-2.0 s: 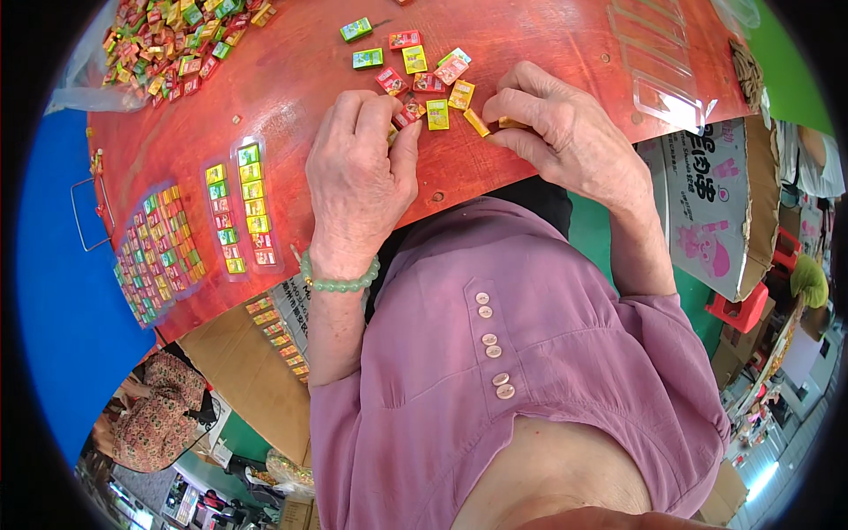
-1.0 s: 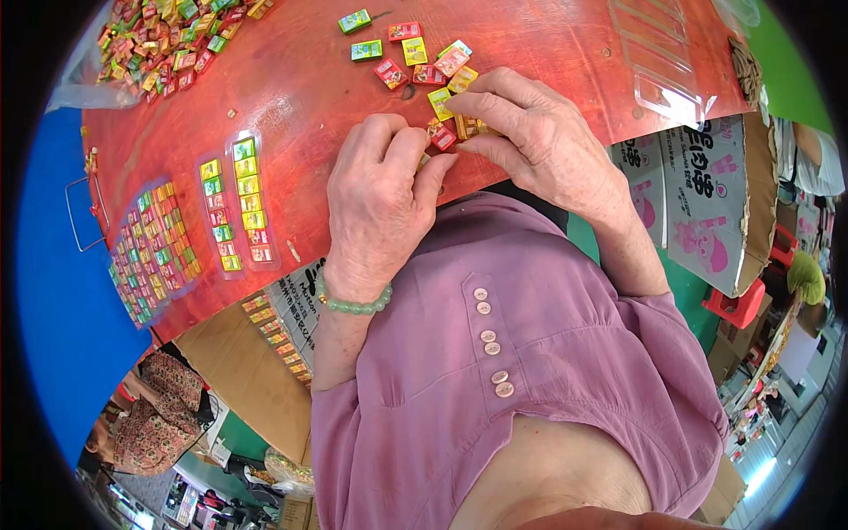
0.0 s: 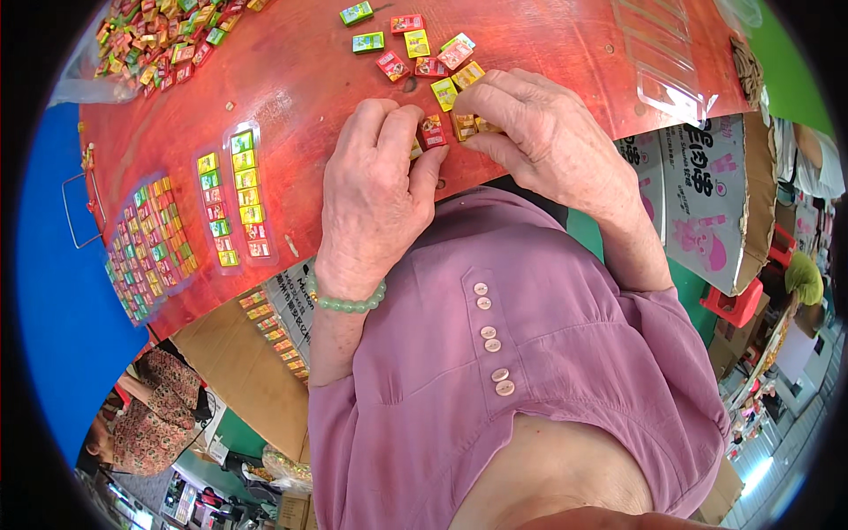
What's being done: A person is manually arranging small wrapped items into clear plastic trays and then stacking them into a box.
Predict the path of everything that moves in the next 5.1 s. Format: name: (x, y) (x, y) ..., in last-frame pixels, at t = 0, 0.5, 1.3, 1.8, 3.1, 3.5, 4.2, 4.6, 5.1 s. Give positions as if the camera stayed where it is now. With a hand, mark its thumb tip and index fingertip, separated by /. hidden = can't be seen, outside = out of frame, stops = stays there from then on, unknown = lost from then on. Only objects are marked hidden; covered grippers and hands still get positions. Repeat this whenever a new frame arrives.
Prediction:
orange wrapped candy: (464, 126) (454, 129) (451, 130) stops
orange wrapped candy: (468, 74) (468, 74) (468, 74) (468, 74) (466, 74) (497, 85) (490, 128) stops
pink wrapped candy: (454, 53) (454, 53) (454, 53) (454, 53) (454, 53) (454, 53) (447, 52) (499, 74) (514, 126)
left hand: (430, 151)/(418, 117) (434, 153)/(420, 113) (445, 147)/(437, 116) (443, 148)/(428, 116) stops
right hand: (475, 142)/(466, 110) (467, 149)/(461, 118) (484, 139)/(468, 111) (481, 148)/(475, 116) (461, 85)/(472, 60) (501, 93)/(496, 64) (468, 65)/(453, 37) (502, 88)/(486, 60) (493, 103)/(475, 71)

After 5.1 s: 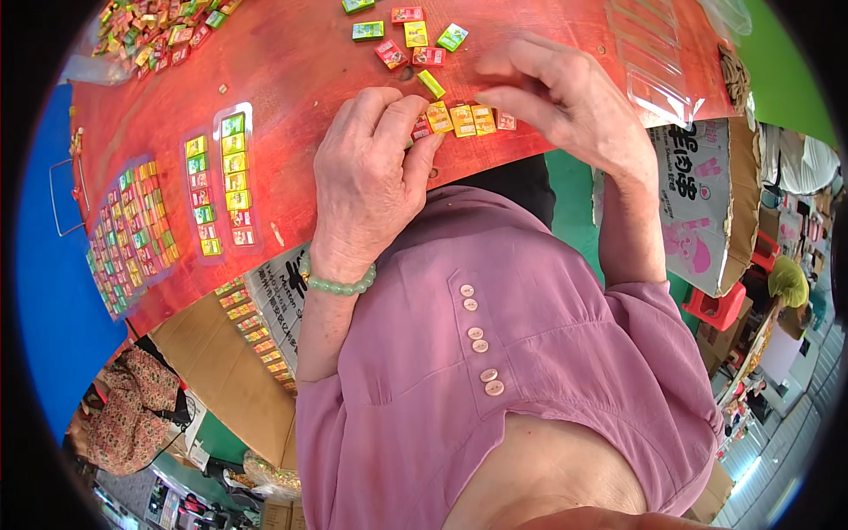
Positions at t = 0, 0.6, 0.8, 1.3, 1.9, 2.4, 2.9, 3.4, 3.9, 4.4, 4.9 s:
red wrapped candy: (420, 127) (422, 126) (422, 131) (420, 131) (417, 126) (414, 128) (411, 133) outside outside outside hidden
orange wrapped candy: (439, 118) (441, 118) (441, 118) (438, 121) (438, 121) (435, 122) (432, 128) outside outside outside outside
orange wrapped candy: (462, 121) (462, 121) (462, 121) (462, 121) (461, 118) (458, 120) (451, 130) outside outside outside outside
orange wrapped candy: (484, 119) (484, 119) (484, 119) (484, 119) (482, 119) (478, 121) (464, 128) outside outside outside outside
pink wrapped candy: (506, 119) (506, 119) (506, 119) (506, 119) (500, 120) hidden hidden hidden outside hidden hidden
yellow wrapped candy: (431, 83) (490, 76) (532, 97) (526, 120) (520, 123) hidden hidden hidden hidden hidden hidden
left hand: (429, 135)/(417, 107) (441, 140)/(425, 98) (442, 145)/(426, 102) (440, 138)/(425, 102) (416, 154)/(414, 99) (420, 142)/(417, 107) (422, 142)/(415, 114) outside outside outside outside
right hand: (487, 96)/(471, 63) (497, 79)/(483, 62) (536, 99)/(526, 80) (536, 121)/(531, 99) (503, 141)/(485, 93) (482, 141)/(466, 96) (467, 144)/(464, 109) outside outside outside (552, 3)/outside

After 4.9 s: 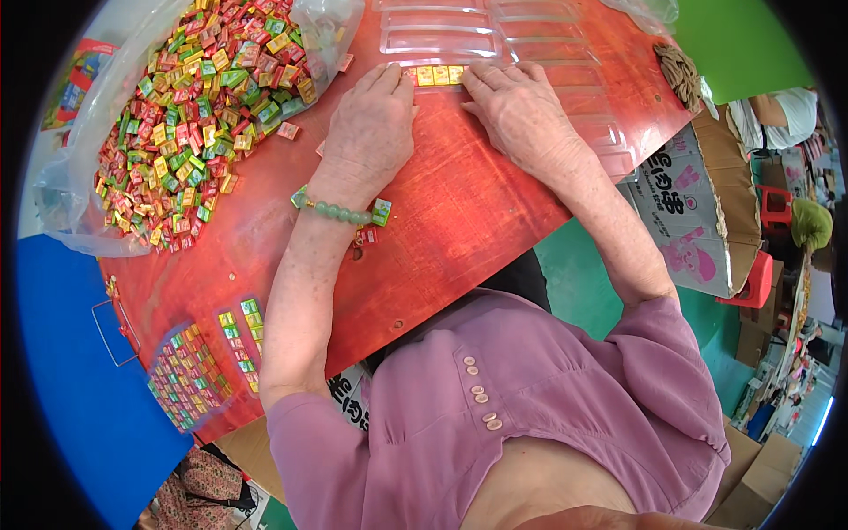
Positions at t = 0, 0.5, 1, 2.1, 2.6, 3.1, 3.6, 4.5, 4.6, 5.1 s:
orange wrapped candy: (441, 76) (447, 159) hidden hidden hidden hidden hidden hidden hidden hidden
orange wrapped candy: (456, 74) (463, 158) hidden hidden hidden hidden hidden hidden hidden hidden
yellow wrapped candy: hidden hidden (478, 169) (259, 312) (259, 312) hidden hidden hidden hidden hidden
clear plastic tray: (439, 77) (444, 163) (441, 193) (260, 334) (265, 351) stops
clear plastic tray: (439, 42) (439, 42) (439, 42) (439, 42) (439, 42) (439, 42) (439, 42) (436, 35) (437, 39) (444, 99)
clear plastic trays: (436, 16) (436, 16) (436, 16) (436, 16) (436, 16) (436, 16) (436, 16) outside outside (432, 58)
handful of wrapped candies: hidden hidden hidden hidden hidden (240, 136) (269, 118) (315, 161) (315, 162) (312, 156)
left hand: (412, 110)/(407, 84) (437, 178)/(435, 139) (427, 209)/(420, 189) (284, 350)/(248, 344) (338, 209)/(306, 180) (254, 147)/(214, 136) (284, 145)/(254, 113) (321, 175)/(298, 156) stops
right hand: (470, 106)/(468, 78) (486, 193)/(477, 153) (499, 215)/(490, 175) (428, 265)/(413, 246) (354, 169)/(331, 137) (269, 94)/(270, 60) (294, 118)/(280, 84) outside (391, 4)/outside (391, 55)/(400, 29)

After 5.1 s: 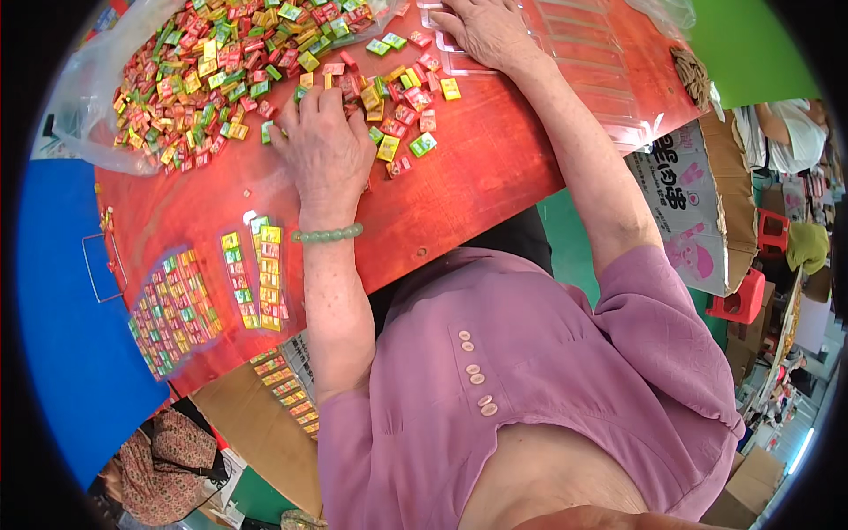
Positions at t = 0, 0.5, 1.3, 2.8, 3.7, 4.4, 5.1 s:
clear plastic tray: (480, 64) (492, 85) (497, 89) (504, 100) (493, 108) stops
clear plastic trays: (473, 26) (480, 45) (479, 36) (479, 37) (477, 72) (488, 85) (488, 85)
handful of wrapped candies: (347, 95) (361, 110) (345, 112) (346, 117) (353, 109) (346, 143) (346, 143)
green wrapped candy: (423, 144) (423, 144) (423, 144) (423, 144) (423, 144) (420, 187) (421, 199)
pink wrapped candy: hidden hidden (445, 142) (445, 142) (445, 142) (441, 170) (437, 197)
left hand: (351, 113)/(335, 94) (423, 125)/(416, 95) (388, 155)/(377, 134) (450, 96)/(433, 53) (386, 138)/(377, 109) (381, 222)/(364, 194) (381, 238)/(366, 208)
right hand: (436, 18)/outside (444, 33)/(451, 16) (424, 59)/(424, 29) (469, 47)/(466, 32) (465, 62)/(471, 53) (438, 190)/(425, 167) (431, 211)/(425, 182)

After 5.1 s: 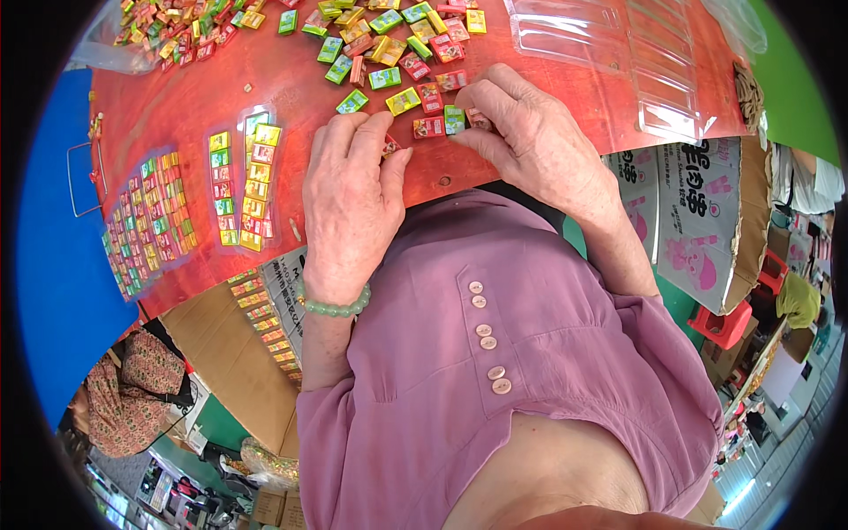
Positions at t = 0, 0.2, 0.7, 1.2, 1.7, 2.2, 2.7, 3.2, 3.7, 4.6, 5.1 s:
red wrapped candy: (388, 146) (405, 150) (408, 143) (402, 142) (395, 142) (404, 150) (413, 159) hidden hidden hidden hidden
red wrapped candy: (428, 127) (428, 127) (427, 133) (433, 123) (443, 133) (443, 133) (448, 136) (429, 153) (416, 157) stops
green wrapped candy: (454, 119) (454, 128) (453, 147) (466, 133) (467, 127) (461, 135) (470, 134) (448, 152) (439, 152) stops
pink wrapped candy: (477, 118) (477, 124) (474, 144) (490, 134) (490, 131) (491, 136) (492, 140) hidden hidden (463, 148) (463, 148)
yellow wrapped candy: (403, 101) (403, 101) (403, 101) (403, 101) (403, 101) (420, 115) (429, 145) (413, 160) (406, 161) (394, 163) (396, 164)
green wrapped candy: (351, 102) (351, 102) (351, 102) (351, 102) (351, 102) (351, 102) (351, 102) (351, 102) (351, 102) (472, 115) (474, 117)
left hand: (397, 155)/(387, 117) (414, 159)/(407, 120) (413, 151)/(414, 116) (436, 145)/(420, 111) (403, 150)/(396, 114) (410, 138)/(405, 106) (435, 167)/(427, 124) (421, 173)/(416, 140) (411, 177)/(402, 141) stops
right hand: (463, 135)/(463, 101) (464, 142)/(460, 108) (463, 160)/(453, 123) (477, 148)/(471, 116) (473, 149)/(468, 108) (451, 157)/(452, 113) (472, 159)/(457, 113) (459, 163)/(444, 135) (411, 124)/(394, 98) (471, 129)/(472, 95) (445, 15)/(457, 0)

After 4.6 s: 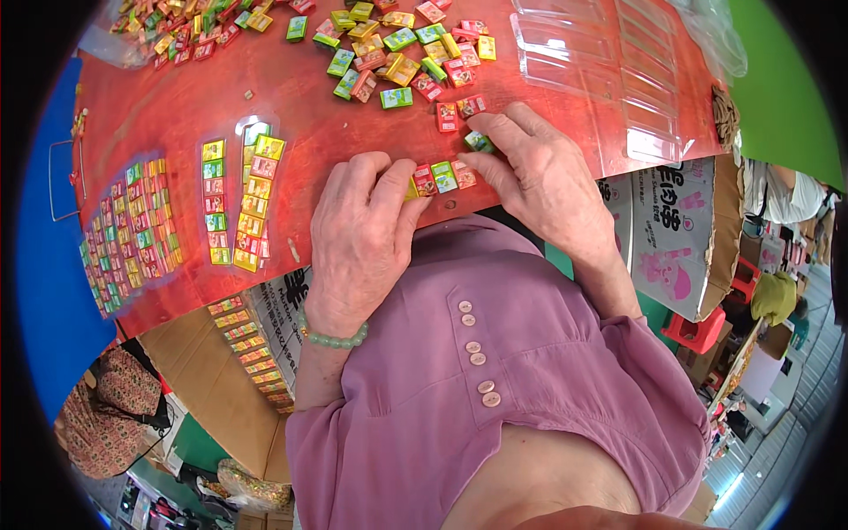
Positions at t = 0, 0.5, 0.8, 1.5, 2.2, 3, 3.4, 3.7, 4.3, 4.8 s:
red wrapped candy: (424, 180) (424, 180) (424, 180) (425, 180) (429, 184) (544, 77) (551, 70) (555, 72) (551, 74) hidden
green wrapped candy: (444, 176) (444, 176) (444, 176) (444, 176) (447, 179) (564, 83) (569, 75) (573, 77) (570, 78) hidden
pink wrapped candy: (464, 174) (464, 174) (464, 174) (464, 174) (466, 178) (572, 89) (576, 81) (580, 82) (578, 83) (577, 89)
yellow wrapped candy: (411, 188) (412, 189) (408, 190) (413, 189) hidden hidden hidden (545, 67) (541, 70) hidden
green wrapped candy: (478, 142) (479, 144) (479, 144) (475, 152) (485, 176) (592, 97) (594, 88) (599, 87) (596, 85) (592, 92)
yellow wrapped candy: hidden (437, 52) (486, 97) (495, 148) hidden hidden hidden (608, 95) (605, 85) (593, 95)
left hand: (416, 200)/(407, 163) (418, 203)/(408, 166) (419, 201)/(406, 164) (428, 203)/(413, 157) (428, 202)/(426, 159) (538, 93)/(539, 71) (549, 85)/(552, 59) (546, 89)/(553, 52) (528, 120)/(531, 72) (544, 97)/(544, 67)
right hand: (475, 155)/(477, 122) (456, 40)/(469, 26) (487, 95)/(487, 74) (486, 165)/(471, 133) (471, 200)/(460, 152) (568, 108)/(575, 78) (577, 93)/(579, 68) (581, 98)/(589, 66) (572, 127)/(597, 89) (577, 134)/(595, 94)

